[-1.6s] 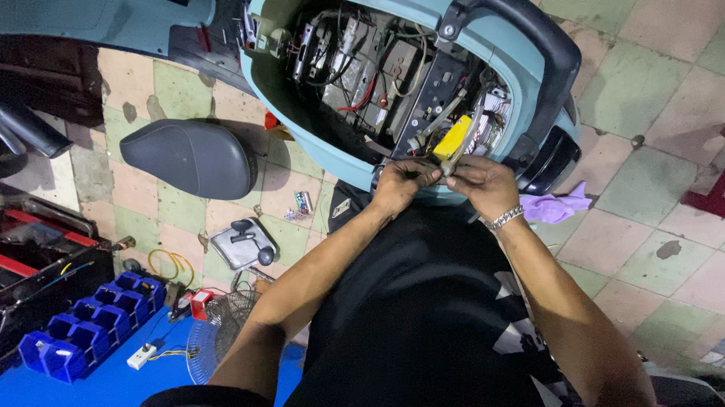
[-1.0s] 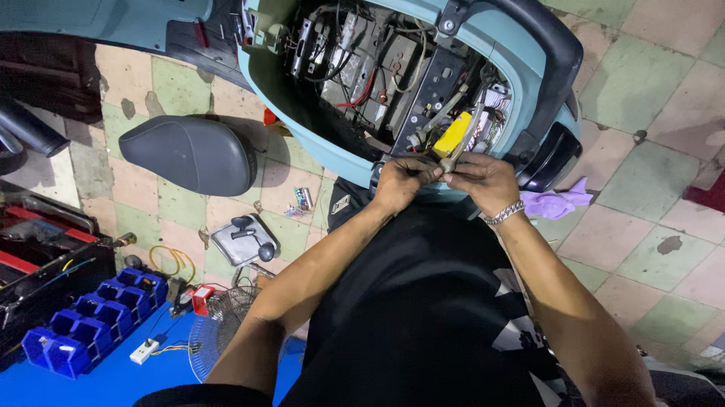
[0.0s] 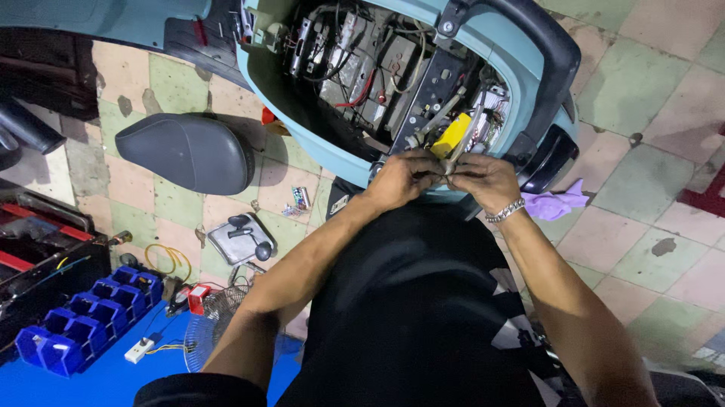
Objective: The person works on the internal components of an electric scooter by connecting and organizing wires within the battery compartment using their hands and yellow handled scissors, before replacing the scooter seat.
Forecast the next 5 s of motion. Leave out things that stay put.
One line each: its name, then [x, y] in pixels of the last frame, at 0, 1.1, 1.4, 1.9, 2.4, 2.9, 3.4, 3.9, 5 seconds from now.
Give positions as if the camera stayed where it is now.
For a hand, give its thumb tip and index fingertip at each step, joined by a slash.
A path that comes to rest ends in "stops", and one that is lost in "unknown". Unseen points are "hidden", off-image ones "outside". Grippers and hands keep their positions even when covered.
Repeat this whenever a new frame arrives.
left hand: [433, 182]/[442, 170] [434, 188]/[437, 167] [430, 182]/[425, 172] [424, 176]/[427, 166] [427, 171]/[427, 163] [432, 177]/[436, 168] [430, 181]/[437, 174] stops
right hand: [453, 179]/[454, 162] [461, 178]/[461, 161] [440, 178]/[441, 165] [441, 178]/[436, 156] [451, 160]/[449, 146] [441, 174]/[444, 169] [445, 183]/[444, 177] stops

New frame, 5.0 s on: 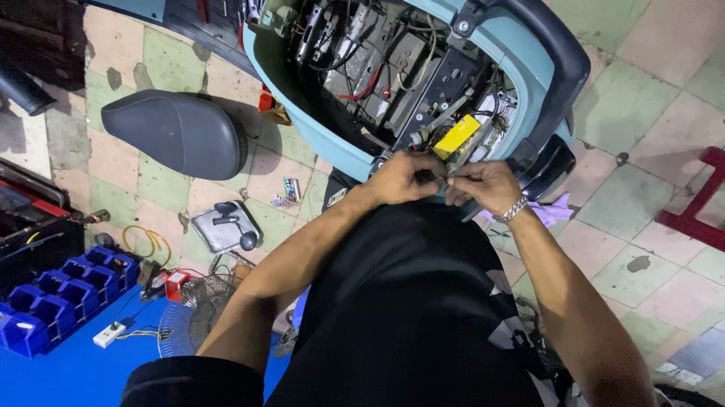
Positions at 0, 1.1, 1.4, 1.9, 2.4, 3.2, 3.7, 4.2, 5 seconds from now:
grey-sleeved wire bundle with connector: [451, 168] [451, 164] [448, 166] [443, 166] [438, 158] [440, 157] [442, 158] [439, 161] [437, 162]
left hand: [437, 185]/[441, 173] [436, 184]/[442, 172] [441, 183]/[437, 170] [427, 170]/[426, 164] [423, 161]/[431, 151] [425, 158]/[431, 144] [430, 156]/[435, 144] [427, 151]/[428, 145] [425, 148]/[424, 144]
right hand: [452, 180]/[448, 182] [456, 179]/[452, 177] [455, 174]/[451, 175] [458, 170]/[451, 163] [452, 157]/[446, 149] [448, 154]/[449, 147] [444, 156]/[443, 145] [438, 157]/[441, 148] [435, 157]/[439, 148]

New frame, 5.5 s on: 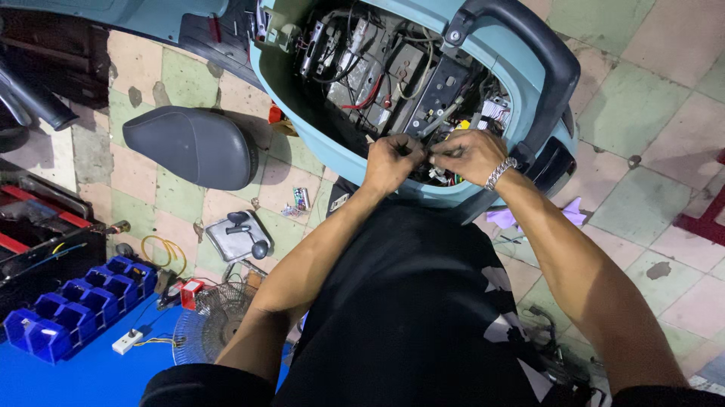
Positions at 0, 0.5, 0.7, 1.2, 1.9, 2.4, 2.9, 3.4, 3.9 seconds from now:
left hand: [420, 154]/[419, 153] [417, 152]/[415, 152] [420, 158]/[420, 154] [426, 162]/[420, 160] [427, 163]/[421, 162] [426, 160]/[417, 162] [423, 159]/[418, 159] [429, 170]/[423, 172] [427, 165]/[422, 157]
right hand: [431, 162]/[436, 152] [433, 177]/[439, 163] [435, 186]/[444, 163] [434, 185]/[439, 160] [440, 164]/[437, 168] [445, 168]/[439, 163] [446, 172]/[439, 167] [441, 174]/[433, 167] [439, 172]/[435, 167]

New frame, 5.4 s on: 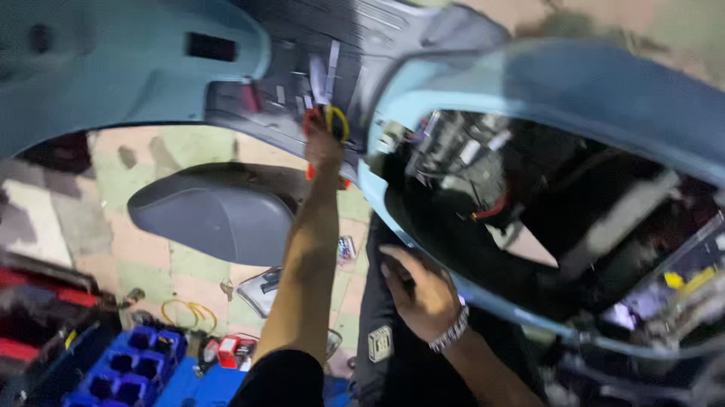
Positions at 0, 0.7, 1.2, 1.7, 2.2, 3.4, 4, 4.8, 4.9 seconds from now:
grey-sleeved wire bundle with connector: hidden hidden [646, 337] [655, 340] [677, 355] hidden hidden hidden hidden
scissors with yellow and red handles: [323, 111] [630, 392] outside outside outside [306, 147] [276, 127] [263, 117] [263, 117]
left hand: [335, 139]/[310, 123] outside/[562, 389] [619, 330]/[628, 312] [634, 333]/[619, 318] [640, 355]/[629, 347] [344, 158]/[302, 157] [308, 148]/[269, 131] [360, 176]/[331, 165] [368, 182]/[341, 171]
right hand: [385, 270]/[386, 250] [552, 370]/[562, 324] outside [615, 379]/[602, 386] [640, 404]/[635, 388] [414, 270]/[416, 256] [421, 275]/[424, 263] [427, 283]/[431, 270] [427, 281]/[430, 269]

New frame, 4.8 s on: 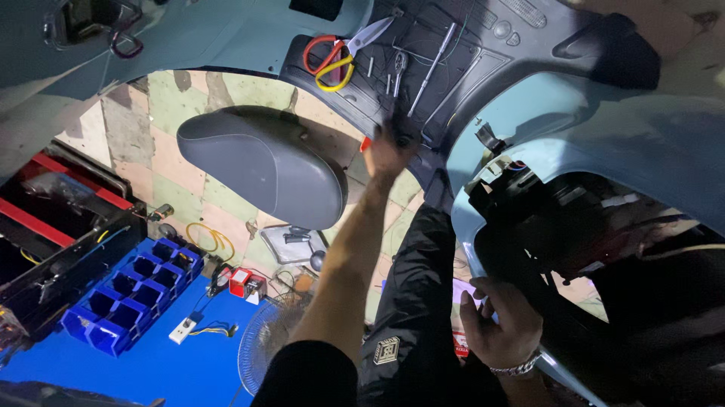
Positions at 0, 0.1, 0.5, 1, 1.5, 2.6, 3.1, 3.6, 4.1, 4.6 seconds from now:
black tape roll: [406, 147] [406, 148] [376, 147] [415, 82] [415, 82] [415, 82] [415, 82] [415, 82] hidden hidden
left hand: [415, 142]/[387, 120] [421, 151]/[397, 131] [389, 139]/[384, 143] [382, 173]/[387, 181] [401, 257]/[404, 255] [362, 87]/[363, 75] [389, 42]/[379, 8] [386, 137]/[391, 123] outside outside
right hand: [464, 293]/[473, 282] [464, 291]/[472, 281] [466, 291]/[477, 280] [470, 290]/[478, 281] [462, 275]/[465, 269] [469, 241]/[476, 224] [476, 237]/[482, 218] [459, 211]/[466, 199] [423, 182]/[430, 170] [353, 254]/[350, 253]

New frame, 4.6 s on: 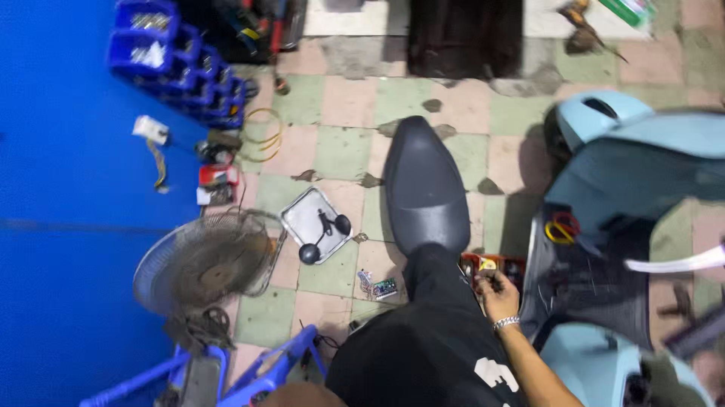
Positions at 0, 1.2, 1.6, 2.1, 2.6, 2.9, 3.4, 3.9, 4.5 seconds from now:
thin black tube: hidden hidden hidden hidden [511, 98] [631, 339] outside outside outside
left hand: [296, 282]/[319, 259] [247, 51]/[252, 56] outside outside [459, 93]/[459, 92] [603, 281]/[609, 282] outside outside outside
right hand: [480, 278]/[478, 276] [331, 97]/[329, 94] [304, 34]/[304, 34] [348, 49]/[346, 45] [487, 80]/[473, 77] [619, 298]/[626, 291] outside outside outside

